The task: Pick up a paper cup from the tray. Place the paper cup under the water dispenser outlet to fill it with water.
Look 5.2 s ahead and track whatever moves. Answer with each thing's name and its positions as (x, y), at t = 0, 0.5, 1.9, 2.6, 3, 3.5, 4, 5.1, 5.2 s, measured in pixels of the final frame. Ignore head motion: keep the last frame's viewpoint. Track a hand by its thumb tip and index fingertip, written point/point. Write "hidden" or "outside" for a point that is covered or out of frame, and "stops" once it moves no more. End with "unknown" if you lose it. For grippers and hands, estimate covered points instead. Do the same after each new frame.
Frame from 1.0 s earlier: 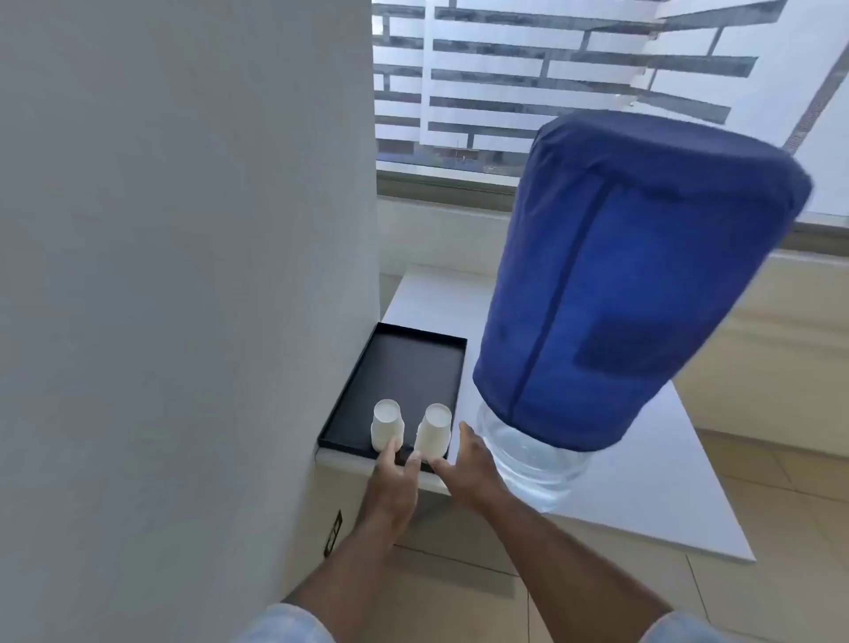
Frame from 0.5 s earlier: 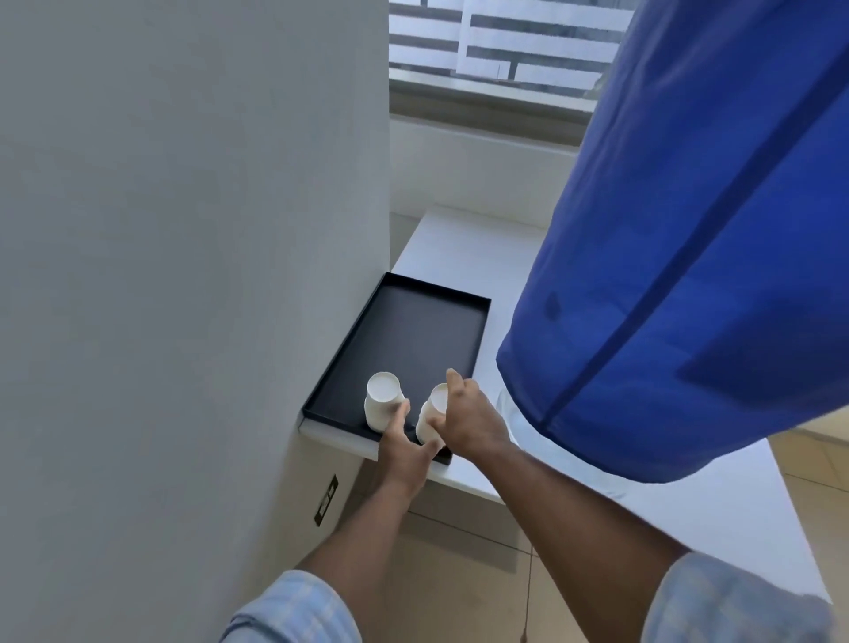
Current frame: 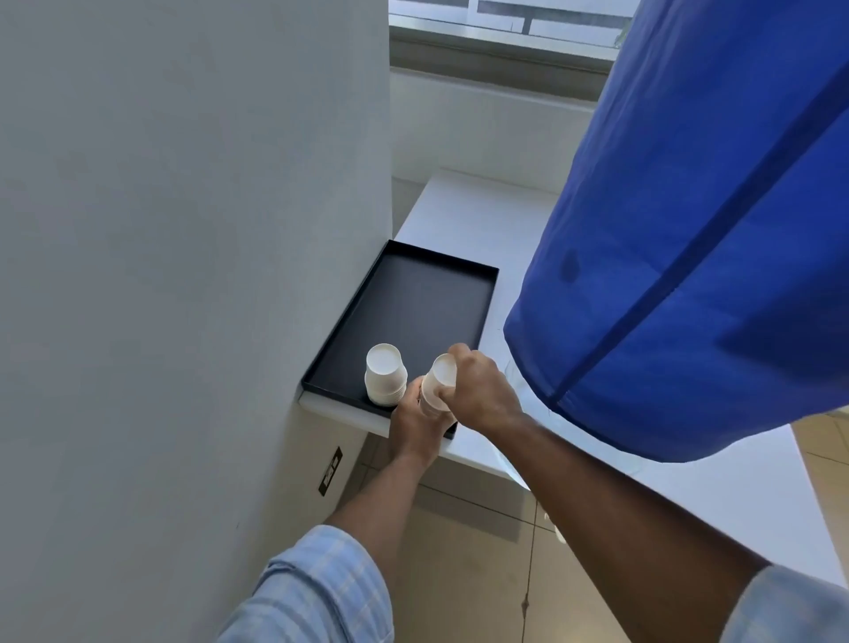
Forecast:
white paper cup: (442, 375) (463, 410) (556, 547) (559, 533) stops
left hand: (460, 412)/(445, 398) (455, 437)/(425, 406) (550, 544)/(562, 501) (568, 513)/(573, 520) (566, 511)/(571, 509) stops
right hand: (441, 387)/(453, 363) (452, 445)/(470, 395) (531, 578)/(559, 552) (542, 556)/(557, 525) stops

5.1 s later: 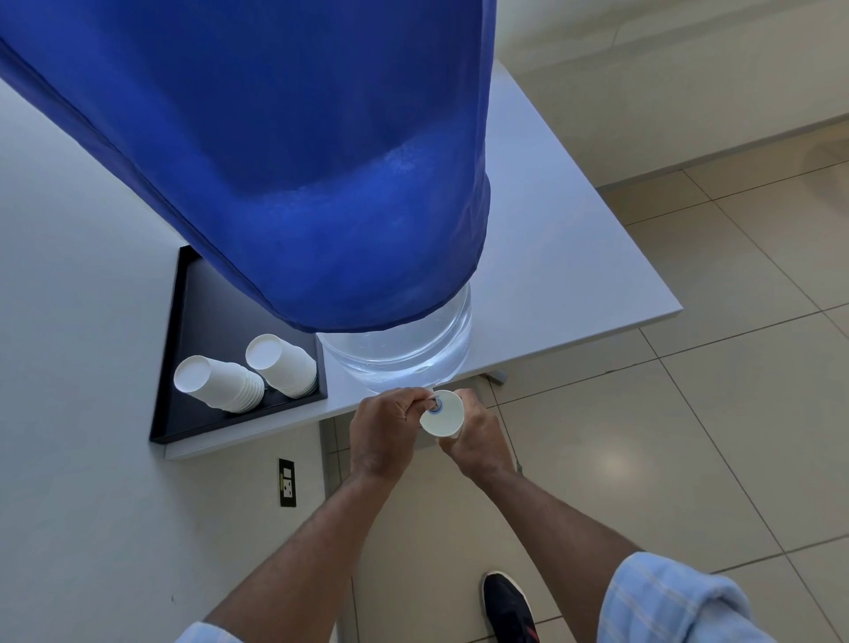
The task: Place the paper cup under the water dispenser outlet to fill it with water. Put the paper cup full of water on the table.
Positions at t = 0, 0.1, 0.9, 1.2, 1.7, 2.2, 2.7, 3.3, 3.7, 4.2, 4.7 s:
white paper cup: (442, 415) (442, 416) (444, 417) (442, 416) (446, 418) (454, 417) (498, 402) (547, 311) (537, 305) stops
left hand: (428, 396)/(430, 390) (430, 397)/(430, 391) (428, 396)/(430, 391) (428, 397)/(430, 391) (430, 408)/(432, 402) (438, 432)/(432, 412) stops
right hand: (441, 437)/(447, 404) (441, 437)/(447, 404) (439, 438)/(449, 406) (438, 439)/(448, 405) (440, 436)/(453, 407) (440, 435)/(456, 407) (482, 423)/(506, 389) (529, 332)/(560, 303) (523, 328)/(550, 301) (521, 331)/(558, 287) (533, 315)/(586, 282)

